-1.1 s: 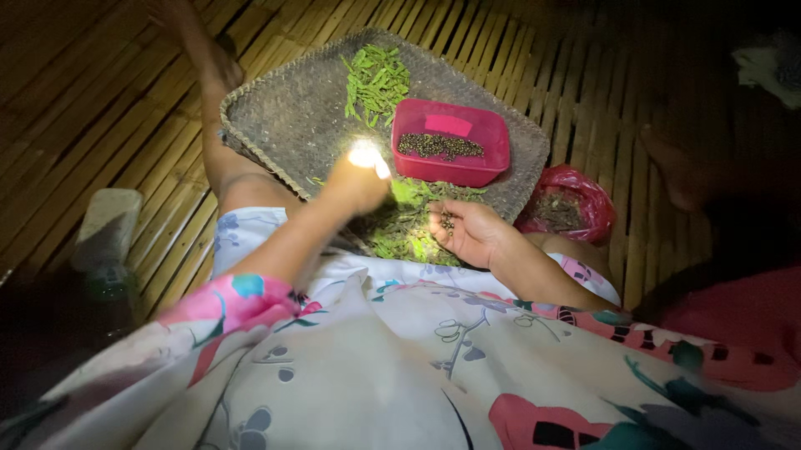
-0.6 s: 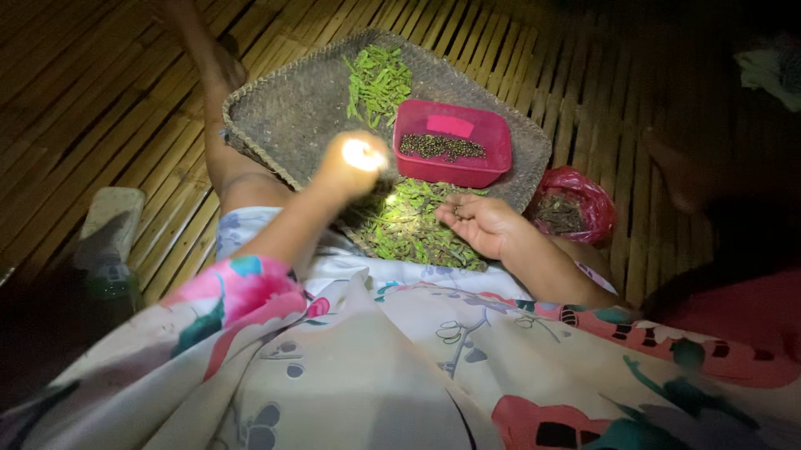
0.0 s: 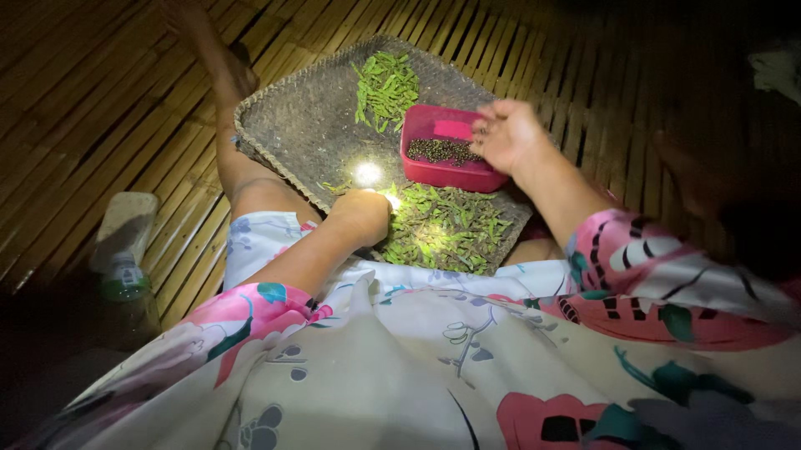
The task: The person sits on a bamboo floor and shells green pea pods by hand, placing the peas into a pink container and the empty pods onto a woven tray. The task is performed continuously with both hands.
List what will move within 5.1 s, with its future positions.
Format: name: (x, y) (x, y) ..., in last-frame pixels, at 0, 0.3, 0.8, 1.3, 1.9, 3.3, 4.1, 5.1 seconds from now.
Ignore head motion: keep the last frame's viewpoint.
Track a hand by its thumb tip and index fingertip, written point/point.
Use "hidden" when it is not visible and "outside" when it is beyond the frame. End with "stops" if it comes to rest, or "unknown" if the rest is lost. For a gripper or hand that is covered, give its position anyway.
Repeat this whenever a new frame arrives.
green pea pod: hidden hidden (411, 191) (421, 191) (432, 194) (423, 207) (417, 214) hidden
left hand: (374, 225)/(377, 222) (394, 209)/(389, 211) (400, 188)/(399, 177) (418, 190)/(418, 188) (425, 202)/(423, 201) (418, 200)/(420, 206) (418, 216)/(417, 218) (377, 110)/(376, 125)
right hand: (490, 105)/(478, 107) (496, 94)/(483, 97) (422, 207)/(416, 199) (426, 196)/(426, 197) (434, 200)/(437, 200) (434, 206)/(432, 208) (423, 219)/(424, 210) (448, 212)/(442, 206)

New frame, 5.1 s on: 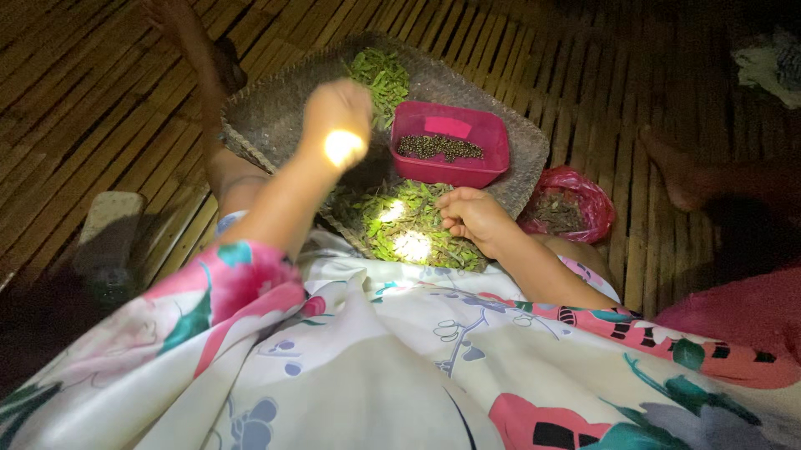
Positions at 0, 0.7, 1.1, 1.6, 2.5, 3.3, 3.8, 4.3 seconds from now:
left hand: (374, 109)/(373, 124) (391, 241)/(393, 236) (387, 238)/(393, 234) (411, 219)/(410, 219) (367, 98)/(355, 70) (407, 217)/(400, 219) (405, 209)/(410, 206) (409, 208)/(406, 212)
right hand: (446, 211)/(439, 205) (427, 235)/(424, 231) (422, 234)/(420, 230) (418, 221)/(421, 223) (414, 256)/(408, 247) (416, 220)/(417, 220) (425, 203)/(426, 205) (418, 214)/(417, 213)

